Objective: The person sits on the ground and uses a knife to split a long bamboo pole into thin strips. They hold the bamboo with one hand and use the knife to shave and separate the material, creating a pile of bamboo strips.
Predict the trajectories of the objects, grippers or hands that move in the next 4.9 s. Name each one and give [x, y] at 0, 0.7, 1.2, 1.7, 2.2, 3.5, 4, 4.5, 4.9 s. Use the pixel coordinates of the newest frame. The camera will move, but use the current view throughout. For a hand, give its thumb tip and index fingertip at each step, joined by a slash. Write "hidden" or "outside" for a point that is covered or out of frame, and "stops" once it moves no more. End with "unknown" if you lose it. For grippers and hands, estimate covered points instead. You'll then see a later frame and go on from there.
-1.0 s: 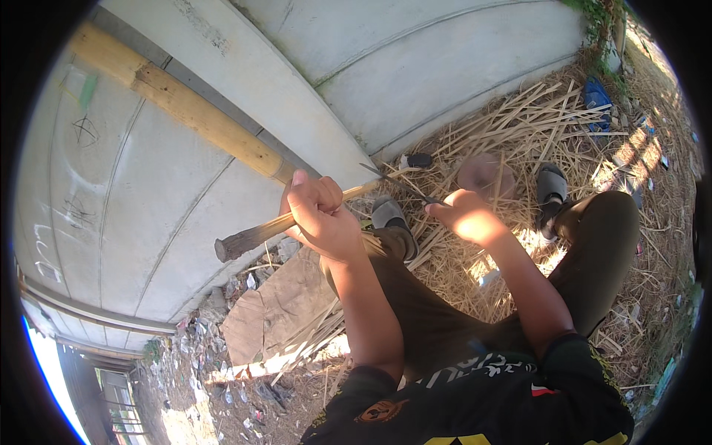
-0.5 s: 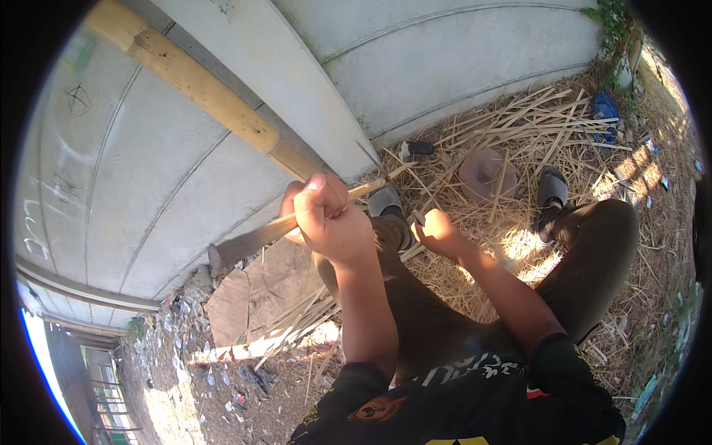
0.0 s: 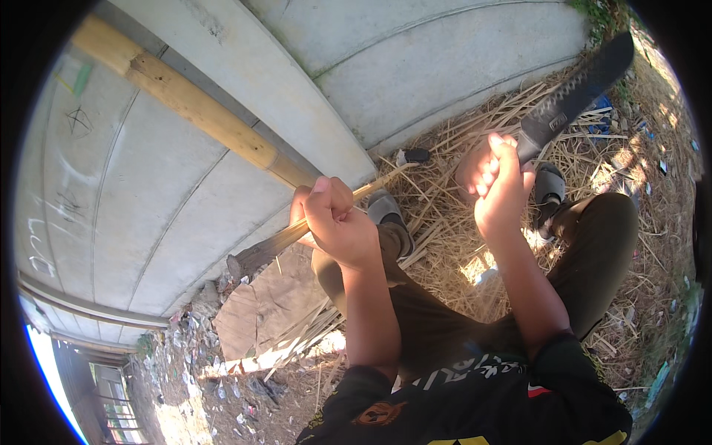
long thin bamboo strip: [334, 206] [342, 194] [373, 180] [354, 185] [358, 183] [346, 186] [377, 186] [355, 198] [359, 190]
large dark-bladed knife: [560, 108] [469, 110] [427, 212] [583, 176] [532, 97] [577, 189] [430, 175] [424, 219] [450, 167]
left hand: [323, 186]/[325, 216] [308, 188]/[310, 217] [357, 173]/[345, 204] [326, 177]/[327, 206] [329, 171]/[330, 202] [327, 170]/[327, 202] [376, 166]/[357, 202] [335, 160]/[337, 204] [302, 172]/[311, 210]
right hand: [478, 149]/[485, 174] [478, 170]/[503, 183] [430, 233]/[435, 243] [503, 160]/[501, 181] [499, 141]/[516, 164] [485, 171]/[488, 193] [445, 209]/[464, 214] [432, 225]/[435, 235] [451, 192]/[453, 203]

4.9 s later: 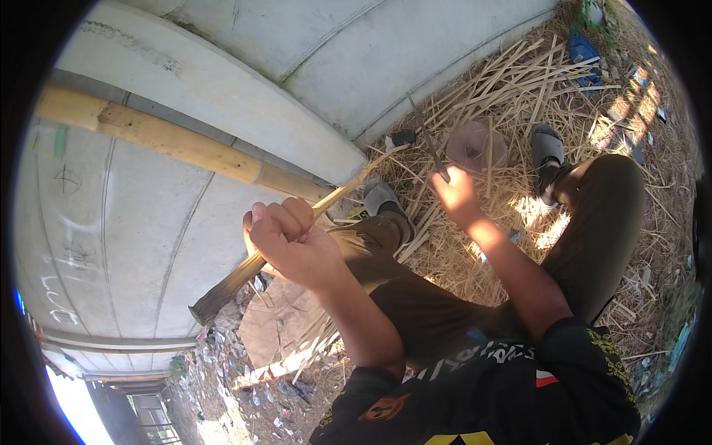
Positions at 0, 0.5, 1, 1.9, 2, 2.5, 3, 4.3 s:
long thin bamboo strip: [318, 208] [347, 197] [329, 210] [328, 217] [329, 217] [334, 220] [303, 255] [322, 249]
large dark-bladed knife: [432, 149] [389, 171] [366, 170] [363, 171] [327, 187] [387, 167] [396, 169] [441, 155]
left hand: [256, 205]/[276, 237] [297, 198]/[309, 237] [231, 251]/[263, 280] [235, 257]/[263, 281] [232, 264]/[263, 287] [230, 268]/[259, 291] [173, 340]/[218, 355] unknown
right hand: [437, 176]/[442, 186] [410, 203]/[421, 203] [392, 199]/[408, 221] [389, 196]/[408, 224] [376, 206]/[400, 219] [400, 186]/[418, 219] [406, 188]/[417, 212] [444, 164]/[454, 188]

